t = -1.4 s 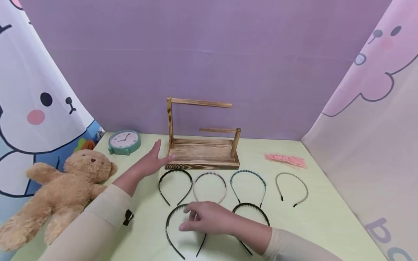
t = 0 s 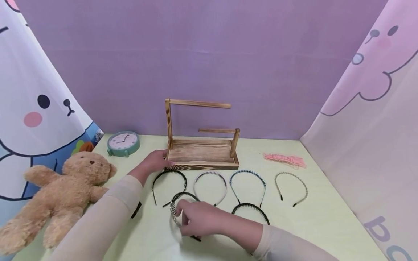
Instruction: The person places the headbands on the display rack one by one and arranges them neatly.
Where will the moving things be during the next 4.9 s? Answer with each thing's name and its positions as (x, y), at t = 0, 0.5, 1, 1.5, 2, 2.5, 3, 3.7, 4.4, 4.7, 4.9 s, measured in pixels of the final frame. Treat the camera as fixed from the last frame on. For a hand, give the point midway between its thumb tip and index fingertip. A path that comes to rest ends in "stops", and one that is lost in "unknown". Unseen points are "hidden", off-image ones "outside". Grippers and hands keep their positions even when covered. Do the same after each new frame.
black headband with silver beads: (185, 215) (188, 181) (197, 140) (199, 134) (219, 138) (233, 142) stops
right hand: (179, 225) (186, 188) (198, 149) (202, 143) (221, 145) (232, 148) (234, 150) (241, 151) (237, 221) (234, 237) (231, 240)

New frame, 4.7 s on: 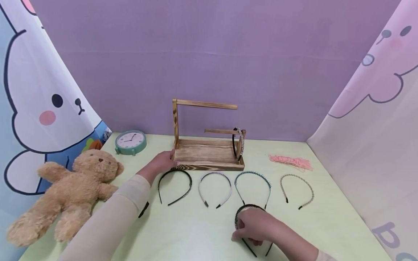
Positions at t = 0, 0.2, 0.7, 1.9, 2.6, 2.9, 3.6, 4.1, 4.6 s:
black headband with pink beads: (254, 229) (252, 229) (235, 221) (204, 144) (218, 140) (222, 142) (228, 143) stops
right hand: (237, 238) (234, 240) (230, 235) (210, 157) (216, 150) (221, 151) (226, 153) (230, 154) (244, 162)

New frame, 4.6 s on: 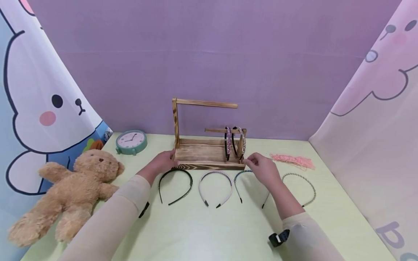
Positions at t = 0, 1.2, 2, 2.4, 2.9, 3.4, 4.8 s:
thin beige headband: (298, 190) (288, 188) (266, 173) (248, 171) (215, 159) (204, 144) (218, 144)
right hand: (245, 161) (282, 190) (271, 176) (256, 174) (221, 164) (210, 154) (219, 155)

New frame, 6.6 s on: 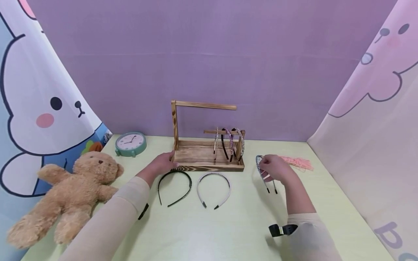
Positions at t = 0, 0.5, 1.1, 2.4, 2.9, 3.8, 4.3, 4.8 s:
blue toothed headband: (265, 173) (262, 144) (255, 116) (197, 112) (185, 118) stops
right hand: (258, 167) (265, 145) (256, 122) (198, 118) (185, 123) (183, 124) (185, 126) (195, 161)

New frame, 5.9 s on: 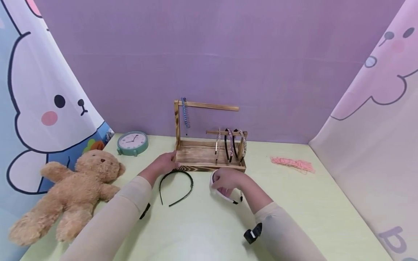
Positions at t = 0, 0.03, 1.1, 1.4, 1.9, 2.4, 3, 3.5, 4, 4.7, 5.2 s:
pale pink headband: (225, 186) (226, 186) (229, 133) (247, 115) (242, 104) (216, 106) (198, 115) stops
black headband with rhinestones: (176, 188) (176, 188) (176, 188) (176, 188) (176, 188) (176, 188) (176, 188) (176, 188) (176, 188) (203, 188) (216, 187)
right hand: (212, 189) (213, 188) (235, 141) (249, 122) (241, 111) (216, 114) (198, 121) (196, 121) (198, 138) (198, 177) (209, 198)

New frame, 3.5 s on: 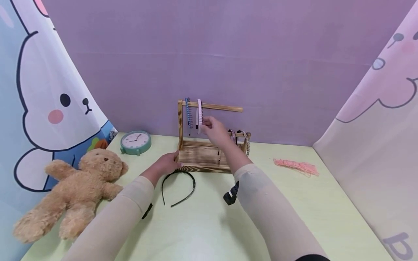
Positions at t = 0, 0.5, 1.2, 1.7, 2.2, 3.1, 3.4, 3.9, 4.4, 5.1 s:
black headband with rhinestones: (178, 188) (178, 188) (205, 189) (218, 188) (212, 181) (237, 113) (250, 105) (250, 102) (253, 102) (216, 116)
right hand: (200, 122) (201, 138) (201, 178) (211, 199) (208, 190) (238, 127) (247, 113) (257, 107) (254, 109) (215, 122)

